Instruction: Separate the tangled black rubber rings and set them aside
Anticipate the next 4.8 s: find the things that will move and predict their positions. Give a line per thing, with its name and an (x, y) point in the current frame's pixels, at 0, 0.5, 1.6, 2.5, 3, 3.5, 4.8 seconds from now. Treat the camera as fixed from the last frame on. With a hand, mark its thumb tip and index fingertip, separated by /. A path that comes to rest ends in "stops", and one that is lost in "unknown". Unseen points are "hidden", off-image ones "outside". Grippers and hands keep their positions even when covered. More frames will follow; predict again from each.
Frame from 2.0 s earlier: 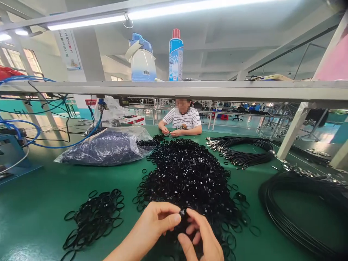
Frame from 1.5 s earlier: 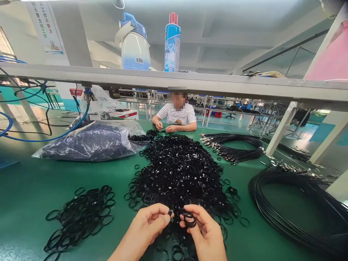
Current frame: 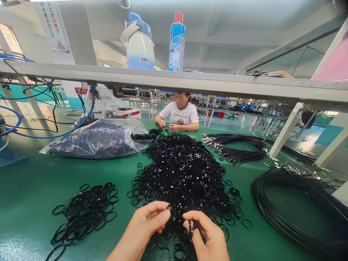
small bunch of black rubber rings: (192, 228) (184, 232) (185, 237) (185, 240) (192, 229) (188, 234) hidden
left hand: (173, 212)/(172, 209) (181, 221)/(178, 233) (180, 226)/(173, 237) (180, 234)/(175, 241) (177, 221)/(180, 216) (178, 216)/(175, 226) (152, 208)/(166, 204)
right hand: (191, 225)/(183, 218) (188, 230)/(179, 226) (192, 239)/(182, 234) (192, 243)/(181, 238) (197, 221)/(186, 216) (189, 226)/(189, 233) (205, 226)/(202, 236)

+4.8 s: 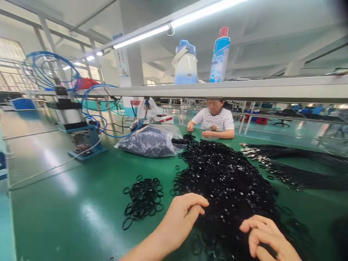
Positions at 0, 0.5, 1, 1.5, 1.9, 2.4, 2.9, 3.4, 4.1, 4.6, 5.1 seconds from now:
tangled clump of black rubber rings: hidden hidden (153, 185) (198, 213) (223, 231) (225, 236) (225, 236) (217, 234) (227, 237) (225, 234) (219, 227)
left hand: (199, 207)/(213, 207) (194, 206)/(210, 211) (159, 183)/(158, 182) (198, 203)/(198, 196) (224, 212)/(229, 220) (232, 218)/(236, 228) (230, 223)/(235, 226) (226, 214)/(224, 225) (231, 218)/(227, 233) (229, 221)/(222, 235) (230, 226)/(225, 226)

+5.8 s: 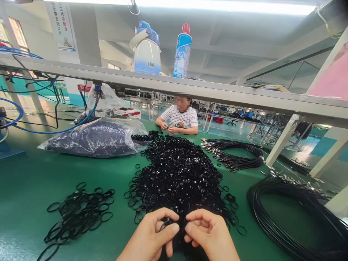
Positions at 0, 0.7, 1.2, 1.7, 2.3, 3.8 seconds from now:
tangled clump of black rubber rings: (167, 228) (179, 227) (173, 235) (168, 237) (176, 229) (172, 225)
left hand: (182, 222)/(180, 223) (181, 216)/(181, 231) (180, 220)/(176, 234) (170, 203)/(180, 234) (179, 217)/(174, 235) (177, 217)/(169, 228)
right hand: (183, 225)/(186, 221) (184, 235)/(184, 224) (180, 231)/(177, 225) (180, 234)/(174, 231) (179, 228)/(179, 228) (196, 220)/(190, 221)

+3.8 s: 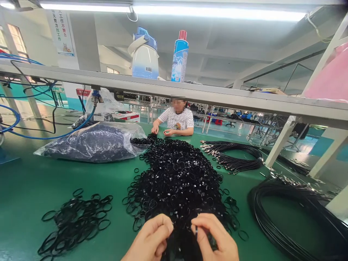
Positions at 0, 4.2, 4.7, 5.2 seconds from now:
tangled clump of black rubber rings: (172, 232) (163, 239) (165, 236) (164, 239)
left hand: (178, 223)/(169, 235) (172, 226)/(172, 228) (172, 228)/(175, 222) (174, 233)/(176, 230)

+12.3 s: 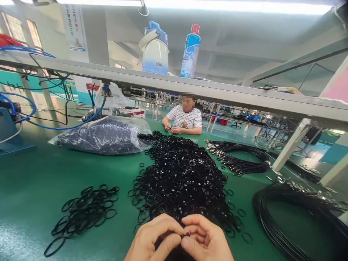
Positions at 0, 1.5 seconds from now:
tangled clump of black rubber rings: (179, 238) (166, 225)
left hand: (181, 231)/(185, 239) (174, 220)/(172, 218)
right hand: (181, 241)/(182, 223) (195, 223)/(192, 219)

